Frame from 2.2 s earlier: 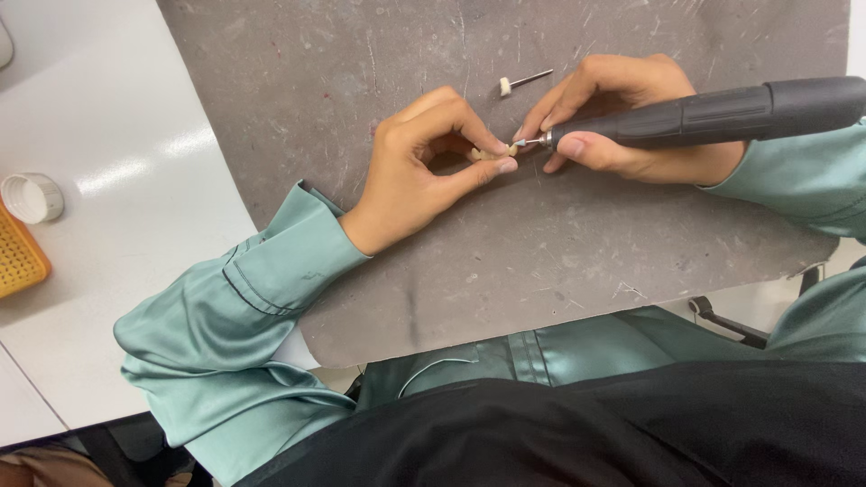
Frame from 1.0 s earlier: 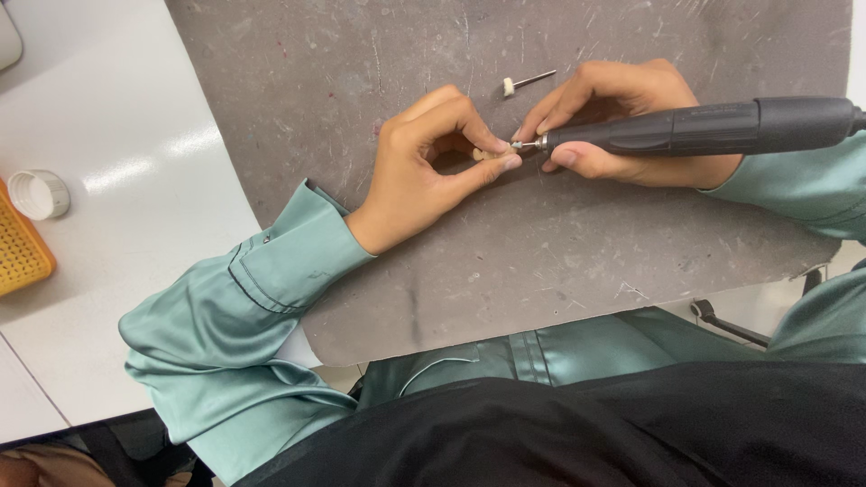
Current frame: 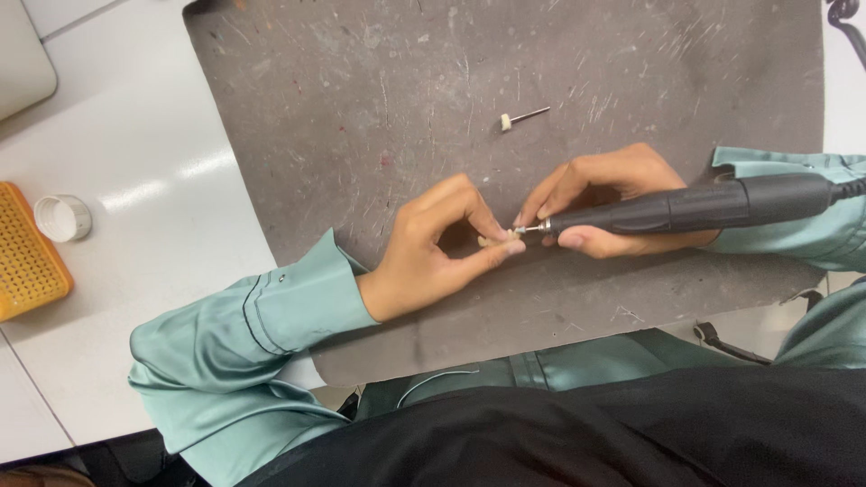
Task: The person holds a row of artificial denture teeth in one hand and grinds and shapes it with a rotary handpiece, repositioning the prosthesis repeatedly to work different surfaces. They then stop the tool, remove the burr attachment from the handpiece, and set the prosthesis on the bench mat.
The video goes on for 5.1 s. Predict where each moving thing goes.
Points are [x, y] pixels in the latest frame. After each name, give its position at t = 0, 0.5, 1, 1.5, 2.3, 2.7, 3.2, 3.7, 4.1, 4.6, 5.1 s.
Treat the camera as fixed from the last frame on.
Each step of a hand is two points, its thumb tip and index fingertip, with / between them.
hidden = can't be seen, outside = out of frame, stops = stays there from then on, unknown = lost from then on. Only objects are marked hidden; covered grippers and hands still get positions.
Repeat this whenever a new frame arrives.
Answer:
row of artificial denture teeth: [498, 239] [494, 234] [492, 232] [494, 231] [492, 200] [484, 168] [491, 177] [491, 186] [494, 186] stops
dark gray rotary handpiece: [687, 210] [682, 196] [677, 197] [676, 197] [681, 168] [675, 154] [663, 171] [664, 180] [667, 182] [667, 185] [672, 176]
left hand: [514, 248]/[492, 236] [510, 244]/[486, 232] [509, 240]/[485, 228] [508, 236]/[484, 226] [506, 208]/[496, 189] [489, 184]/[487, 162] [487, 193]/[472, 177] [489, 196]/[484, 182] stops
right hand: [569, 238]/[555, 219] [559, 234]/[551, 214] [556, 234]/[548, 212] [555, 233]/[548, 211] [563, 195]/[550, 181] [576, 178]/[544, 169] [561, 192]/[540, 153] [557, 200]/[542, 162] [552, 197]/[544, 166] [552, 200]/[545, 166] [559, 189]/[546, 160]

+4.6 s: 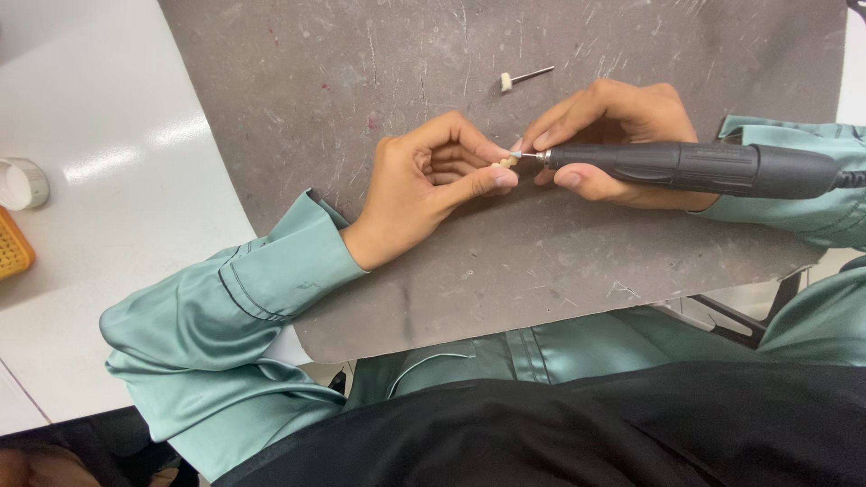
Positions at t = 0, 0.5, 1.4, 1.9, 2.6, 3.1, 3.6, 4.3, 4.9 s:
row of artificial denture teeth: [505, 164] [503, 157] [504, 160] [504, 163] [499, 183] [486, 165] [494, 164] [497, 149] [506, 145]
dark gray rotary handpiece: [686, 165] [693, 156] [685, 161] [680, 163] [694, 122] [691, 138] [691, 143] [685, 151] [686, 150]
left hand: [500, 173]/[491, 160] [497, 170]/[489, 158] [498, 169]/[490, 159] [499, 174]/[488, 161] [510, 197]/[511, 178] [495, 175]/[502, 162] [500, 172]/[498, 150] [483, 150]/[512, 131] [500, 169]/[520, 114]
right hand: [562, 178]/[556, 142] [571, 167]/[558, 135] [565, 174]/[555, 138] [561, 182]/[552, 143] [583, 138]/[557, 119] [583, 165]/[553, 137] [583, 172]/[554, 142] [574, 189]/[541, 151] [575, 190]/[542, 154]

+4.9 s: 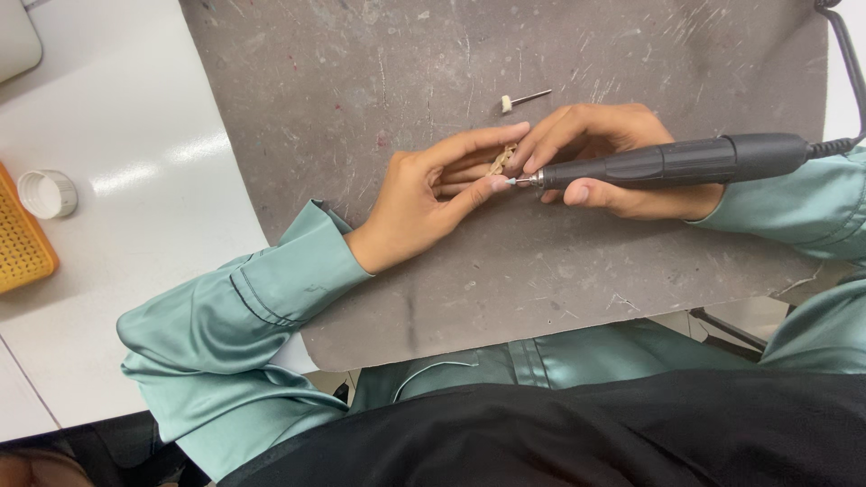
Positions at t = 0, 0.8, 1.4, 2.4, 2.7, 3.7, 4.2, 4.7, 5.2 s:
left hand: [498, 182]/[516, 130] [504, 195]/[517, 137] [504, 195]/[519, 139] [505, 194]/[511, 137] [506, 195]/[513, 139] [504, 194]/[515, 137] [506, 195]/[509, 138] [508, 198]/[507, 146] [510, 199]/[508, 147]

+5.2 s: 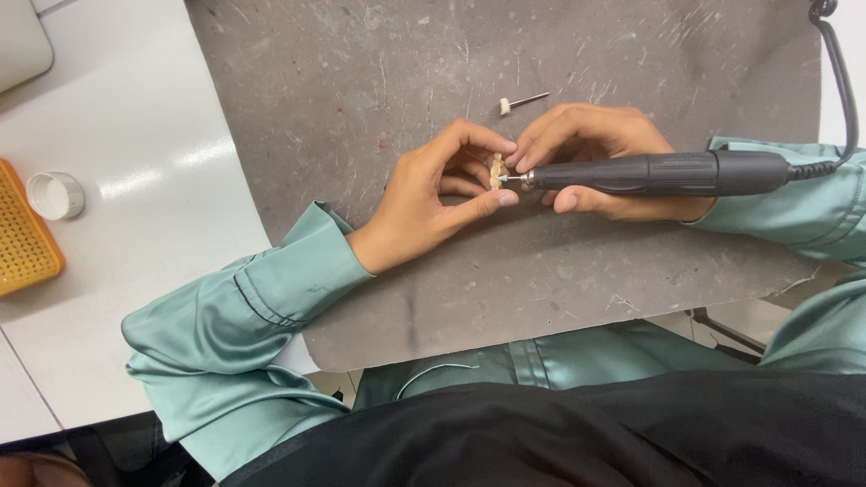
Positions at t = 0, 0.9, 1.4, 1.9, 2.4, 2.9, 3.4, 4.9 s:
left hand: [509, 201]/[507, 149] [509, 202]/[508, 151] [511, 203]/[509, 152] [512, 202]/[511, 151] [512, 202]/[511, 151] [511, 206]/[511, 153] [511, 211]/[512, 169] [497, 177]/[515, 144]

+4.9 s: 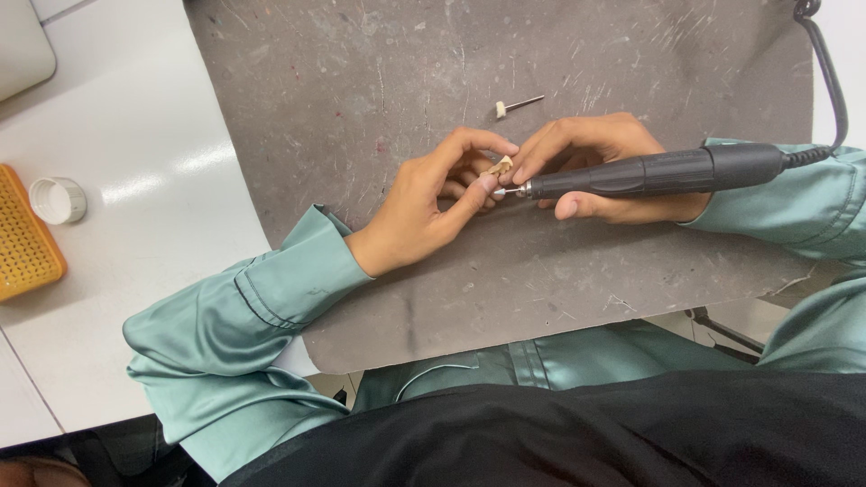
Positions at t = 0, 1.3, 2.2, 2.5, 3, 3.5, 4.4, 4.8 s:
row of artificial denture teeth: [499, 168] [493, 147] [504, 159] [505, 160] [506, 162] [500, 158] [520, 208] [529, 244]
dark gray rotary handpiece: [652, 174] [685, 158] [669, 171] [668, 174] [665, 177] [664, 180] [678, 185] [694, 242]
left hand: [490, 180]/[507, 148] [486, 165]/[497, 140] [491, 169]/[499, 164] [492, 170]/[500, 163] [492, 172]/[500, 164] [493, 167]/[499, 159] [507, 215]/[512, 202] [518, 250]/[524, 243]
right hand: [560, 216]/[527, 180] [608, 167]/[558, 131] [571, 191]/[548, 136] [568, 194]/[547, 138] [565, 198]/[545, 142] [573, 204]/[546, 146] [575, 193]/[552, 166] [586, 254]/[560, 226]

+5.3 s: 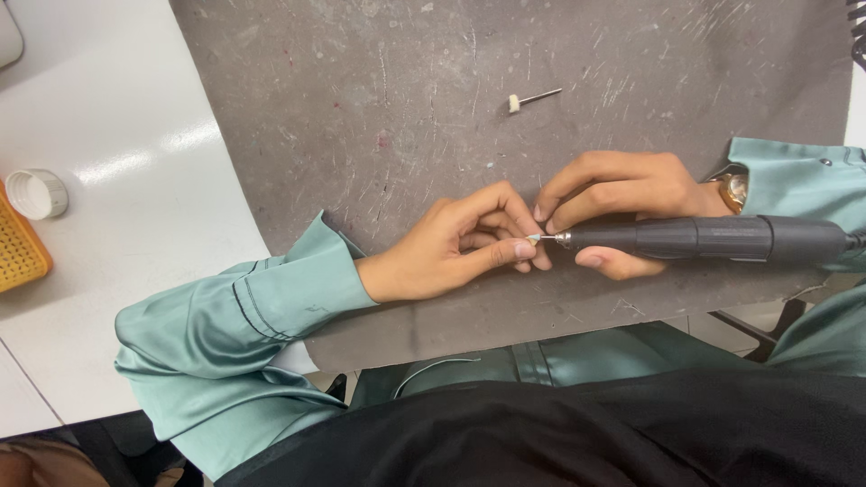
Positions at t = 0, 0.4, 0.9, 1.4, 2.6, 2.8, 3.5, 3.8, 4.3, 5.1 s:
row of artificial denture teeth: [530, 242] [529, 231] [527, 230] [526, 228] [518, 201] [518, 201] [513, 197] [518, 190] [516, 176] [515, 186]
dark gray rotary handpiece: [704, 238] [699, 229] [697, 230] [696, 228] [687, 210] [688, 210] [703, 197] [709, 199] [715, 194] [701, 197]
left hand: [525, 246]/[529, 241] [524, 237]/[529, 230] [522, 235]/[523, 228] [520, 232]/[523, 226] [512, 209]/[517, 196] [511, 210]/[517, 197] [505, 196]/[503, 189] [501, 191]/[493, 190] [491, 173]/[509, 183] [497, 182]/[519, 198]
right hand: [584, 258]/[558, 229] [579, 246]/[556, 218] [578, 245]/[556, 218] [577, 243]/[558, 213] [566, 223]/[552, 189] [564, 223]/[551, 191] [589, 212]/[559, 178] [599, 214]/[568, 179] [606, 208]/[576, 171] [593, 212]/[564, 168]

